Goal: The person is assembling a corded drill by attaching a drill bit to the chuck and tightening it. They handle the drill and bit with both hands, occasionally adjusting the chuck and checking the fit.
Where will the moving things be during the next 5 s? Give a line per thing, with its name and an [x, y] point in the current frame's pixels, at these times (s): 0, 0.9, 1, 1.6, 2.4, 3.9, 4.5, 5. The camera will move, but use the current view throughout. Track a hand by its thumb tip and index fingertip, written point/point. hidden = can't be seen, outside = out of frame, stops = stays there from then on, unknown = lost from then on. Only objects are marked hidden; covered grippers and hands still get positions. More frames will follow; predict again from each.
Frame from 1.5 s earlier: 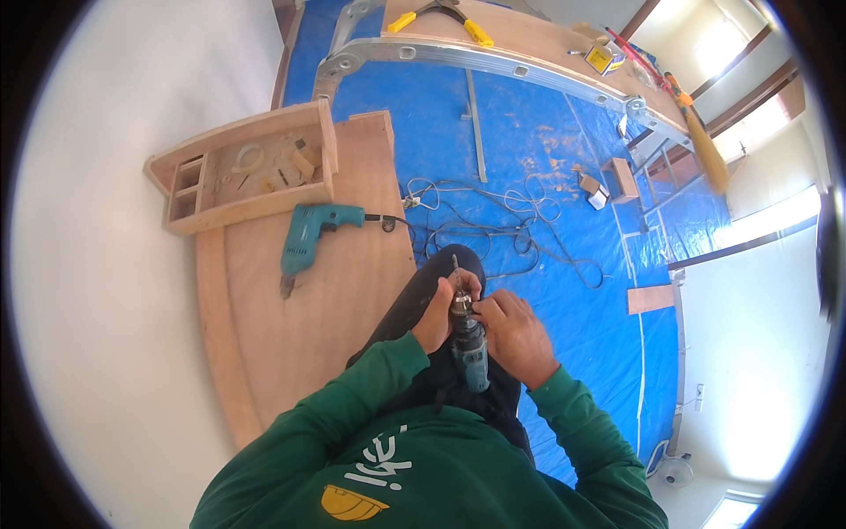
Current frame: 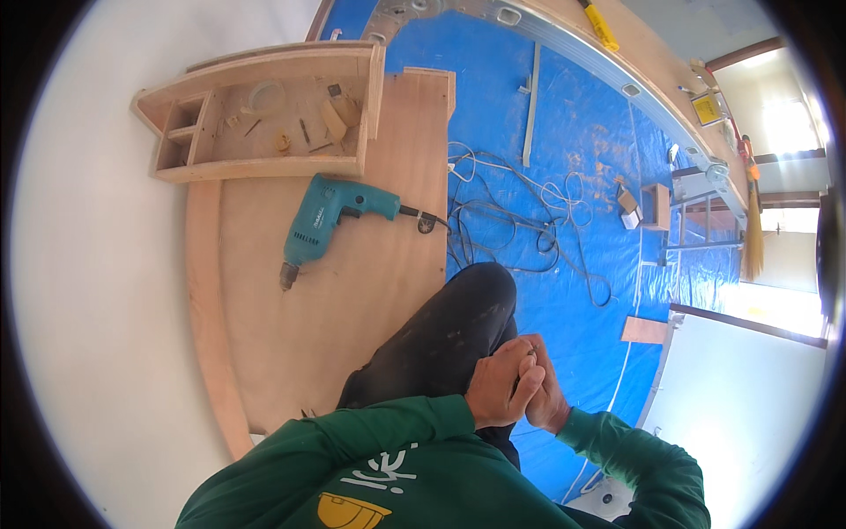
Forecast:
worn teal corded drill with bit: hidden [485, 401] [487, 403] [470, 392] [475, 374] stops
left hand: [538, 368]/[527, 364] [516, 346]/[513, 348] [522, 349]/[517, 349] [497, 323]/[490, 328] [510, 328]/[505, 333] [515, 332]/[506, 339] stops
right hand: [525, 359]/[508, 349] [507, 377]/[518, 361] [511, 378]/[521, 365] [490, 366]/[485, 365] [474, 338]/[478, 330] [472, 334]/[478, 331] [475, 341]/[479, 337] [475, 341]/[478, 338]

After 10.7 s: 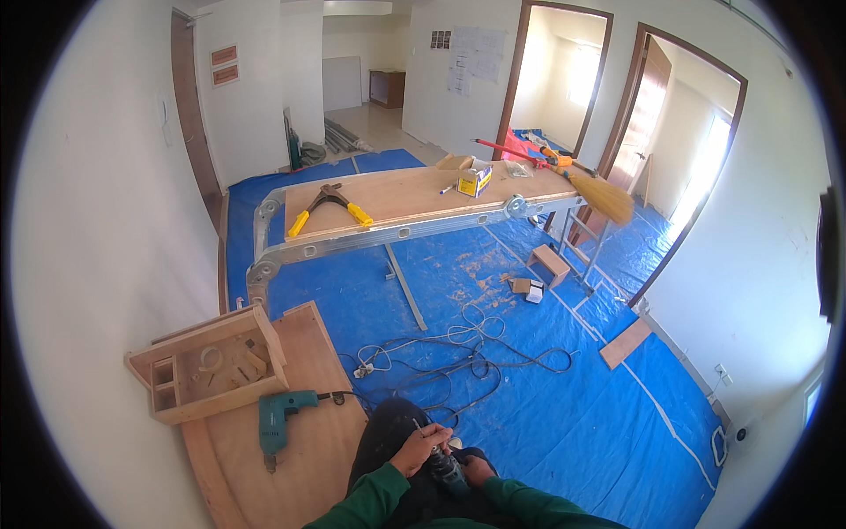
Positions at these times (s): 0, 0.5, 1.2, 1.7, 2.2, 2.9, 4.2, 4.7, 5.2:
worn teal corded drill with bit: [447, 469] [448, 469] [411, 475] [414, 479] [414, 478] [416, 477] [402, 457] [418, 463] [414, 467]
chuck key on black tether: hidden hidden [508, 430] [474, 430] [500, 460] [485, 445] hidden hidden hidden
left hand: [449, 430]/[450, 438] [431, 419]/[433, 431] [331, 415]/[346, 428] [346, 413]/[359, 428] [345, 412]/[358, 427] [349, 412]/[362, 427] [348, 412]/[365, 415] [378, 422]/[381, 423] [374, 419]/[377, 423]
right hand: [454, 465]/[461, 463] [467, 455]/[464, 456] [496, 434]/[499, 437] [466, 438]/[469, 433] [494, 438]/[493, 443] [477, 445]/[478, 443] [463, 481]/[451, 450] [436, 487]/[433, 459] [437, 485]/[431, 457]

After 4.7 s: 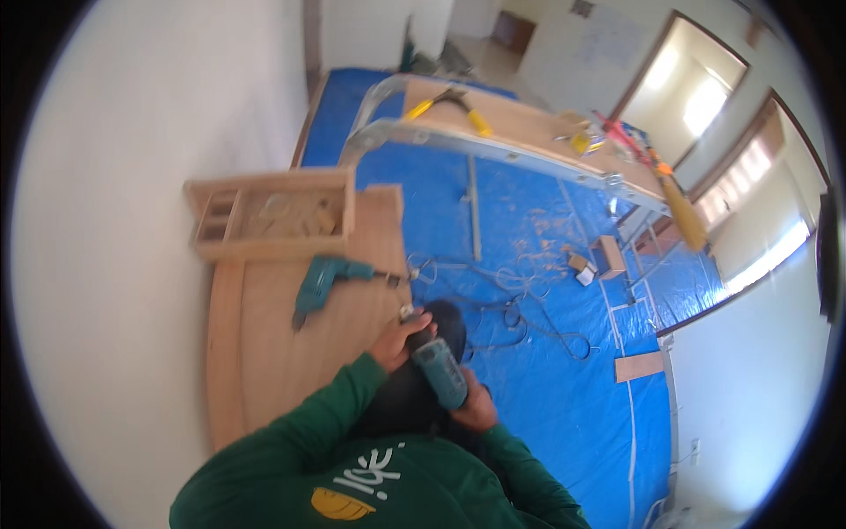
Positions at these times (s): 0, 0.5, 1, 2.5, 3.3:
worn teal corded drill with bit: [440, 369] [435, 371] [437, 376] [440, 381] [460, 369]
left hand: [423, 313]/[424, 316] [422, 308]/[421, 314] [388, 298]/[405, 303] [392, 302]/[408, 307] [400, 301]/[413, 303]
right hand: [444, 400]/[454, 370] [445, 399]/[454, 367] [445, 405]/[454, 372] [451, 407]/[457, 374] [464, 403]/[464, 389]

